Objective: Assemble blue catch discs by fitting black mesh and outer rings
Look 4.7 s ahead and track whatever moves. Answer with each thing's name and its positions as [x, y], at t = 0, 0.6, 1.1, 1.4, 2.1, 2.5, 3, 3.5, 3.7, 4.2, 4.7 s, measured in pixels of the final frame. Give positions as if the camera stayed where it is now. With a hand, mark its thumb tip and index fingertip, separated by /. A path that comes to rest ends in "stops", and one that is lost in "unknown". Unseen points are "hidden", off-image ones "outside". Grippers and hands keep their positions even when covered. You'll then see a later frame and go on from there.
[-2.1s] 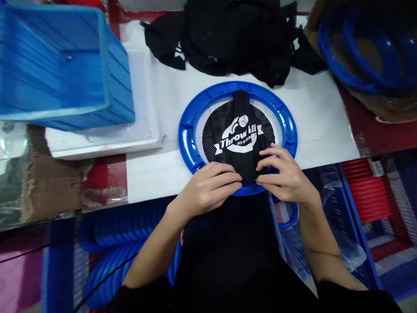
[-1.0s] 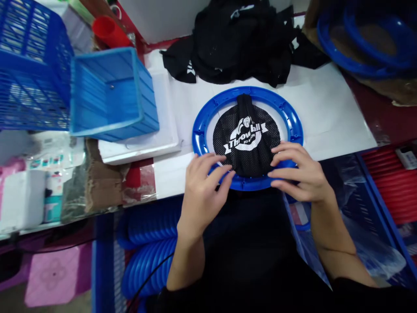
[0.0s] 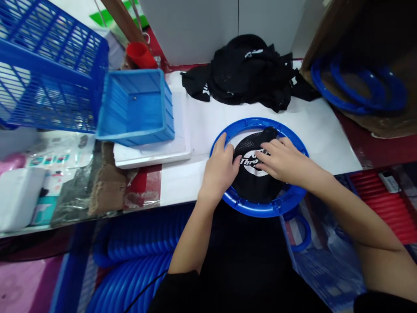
blue plastic ring: [259, 167] [264, 180] [264, 180] [263, 180] [262, 180] [263, 180] [263, 180] [263, 179] [260, 175] [257, 166] [248, 181]
black Throw Ball mesh: [258, 166] [257, 178] [256, 177] [256, 176] [255, 175] [256, 176] [256, 175] [255, 174] [255, 171] [256, 163] [248, 178]
left hand: [239, 156]/[236, 154] [238, 152]/[235, 156] [232, 147]/[236, 146] [231, 145]/[234, 146] [231, 146]/[239, 143] [229, 146]/[237, 143] [229, 146]/[237, 144] [233, 148]/[236, 146] [225, 148]/[230, 147] [219, 175]/[217, 186] [255, 148]/[251, 142]
right hand: [256, 163]/[254, 155] [242, 149]/[246, 158] [241, 139]/[237, 141] [239, 141]/[240, 145] [236, 136]/[239, 143] [235, 136]/[240, 143] [237, 134]/[238, 142] [253, 135]/[250, 138] [278, 168]/[284, 169] [272, 142]/[270, 146] [256, 137]/[258, 140]

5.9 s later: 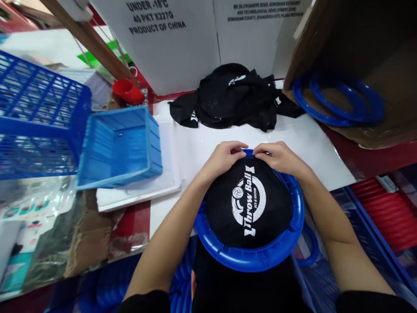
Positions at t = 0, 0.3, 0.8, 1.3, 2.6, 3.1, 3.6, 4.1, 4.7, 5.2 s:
blue plastic ring: [249, 210] [249, 211] [250, 210] [249, 208] [253, 192] [255, 194] [255, 197] [253, 196] [253, 195] [251, 193]
black Throw Ball mesh: [248, 203] [248, 203] [248, 202] [247, 200] [252, 186] [254, 187] [254, 189] [252, 188] [252, 188] [249, 186]
left hand: [244, 154]/[249, 150] [243, 153]/[248, 149] [243, 153]/[246, 151] [242, 152]/[246, 149] [238, 170]/[236, 157] [233, 157]/[235, 158] [232, 150]/[235, 152] [231, 150]/[235, 147] [231, 147]/[232, 144] [228, 149]/[235, 150]
right hand: [257, 154]/[251, 158] [256, 154]/[252, 157] [256, 154]/[250, 157] [256, 154]/[248, 157] [271, 149]/[257, 149] [247, 161]/[238, 154] [249, 151]/[250, 150] [248, 146]/[250, 149] [249, 144]/[244, 148] [239, 144]/[241, 147]

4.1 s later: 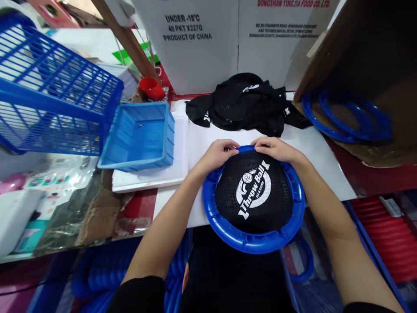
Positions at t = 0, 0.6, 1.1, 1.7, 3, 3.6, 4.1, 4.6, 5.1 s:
blue plastic ring: [253, 199] [253, 198] [251, 196] [250, 198] [252, 195] [246, 199] [249, 211] stops
black Throw Ball mesh: [253, 191] [253, 191] [250, 189] [250, 191] [254, 189] [249, 193] [251, 204] stops
left hand: [238, 152]/[241, 150] [237, 149]/[239, 146] [235, 151]/[241, 152] [237, 155]/[246, 156] [245, 163]/[241, 157] [250, 180]/[251, 162] [245, 177]/[243, 171] [240, 161]/[240, 163] [239, 159]/[244, 156]
right hand: [254, 150]/[256, 154] [255, 148]/[250, 151] [246, 147]/[247, 151] [247, 149]/[248, 153] [278, 164]/[277, 153] [255, 166]/[245, 159] [252, 168]/[256, 167] [252, 162]/[256, 162] [253, 160]/[256, 162]

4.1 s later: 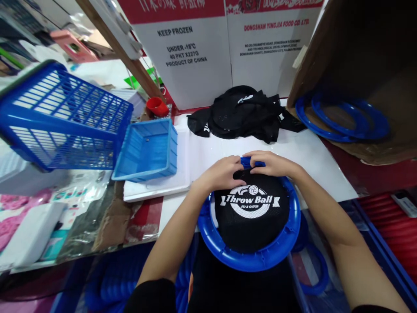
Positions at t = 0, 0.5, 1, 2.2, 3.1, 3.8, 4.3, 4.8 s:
blue plastic ring: [249, 214] [250, 218] [250, 216] [249, 215] [252, 215] [255, 209] [256, 208] [259, 219]
black Throw Ball mesh: [251, 207] [252, 209] [252, 208] [251, 207] [254, 208] [258, 202] [258, 201] [259, 211]
left hand: [244, 181]/[242, 175] [238, 166]/[239, 168] [237, 164]/[242, 161] [244, 166]/[247, 169] [245, 164]/[248, 165] [240, 166]/[242, 165] [236, 163]/[240, 166] [244, 165]/[246, 168]
right hand: [250, 172]/[254, 171] [250, 166]/[253, 166] [251, 165]/[254, 167] [250, 165]/[252, 168] [252, 165]/[252, 169] [259, 162]/[260, 165] [246, 162]/[241, 161] [251, 170]/[248, 169]

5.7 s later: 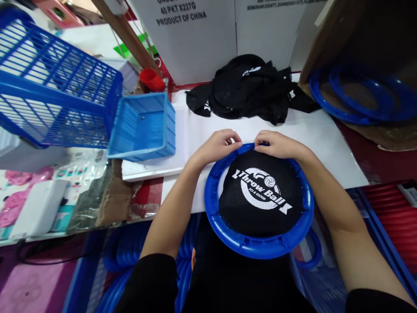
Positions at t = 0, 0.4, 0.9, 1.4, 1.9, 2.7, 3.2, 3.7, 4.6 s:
blue plastic ring: [259, 201] [257, 203] [257, 204] [257, 203] [257, 202] [255, 203] [252, 187] [252, 188] [248, 189]
black Throw Ball mesh: [261, 192] [258, 195] [258, 197] [258, 196] [258, 195] [256, 197] [255, 184] [253, 186] [250, 183]
left hand: [240, 144]/[240, 147] [248, 157]/[249, 155] [251, 153]/[252, 155] [249, 151]/[250, 153] [249, 152]/[250, 154] [247, 154]/[244, 154] [244, 162]/[234, 156] [229, 165]/[223, 165] [232, 146]/[230, 148]
right hand: [255, 148]/[256, 150] [265, 151]/[266, 155] [256, 153]/[256, 156] [255, 149]/[256, 152] [257, 150]/[256, 153] [253, 155]/[252, 152] [267, 148]/[249, 146] [261, 152]/[260, 151] [266, 144]/[270, 146]

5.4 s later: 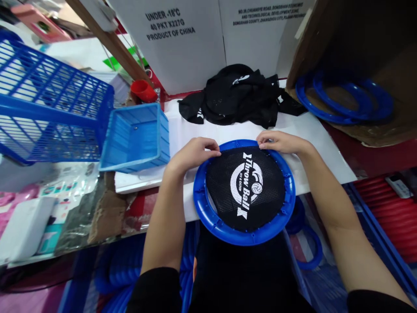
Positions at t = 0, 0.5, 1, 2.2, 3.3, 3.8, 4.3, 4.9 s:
left hand: [221, 154]/[218, 156] [215, 154]/[220, 153] [219, 151]/[221, 151] [227, 150]/[228, 150] [222, 149]/[227, 151] [221, 151]/[227, 147] [221, 152]/[228, 148] [226, 149]/[230, 149]
right hand: [258, 148]/[260, 149] [258, 149]/[260, 150] [257, 147]/[258, 148] [247, 148]/[249, 150] stops

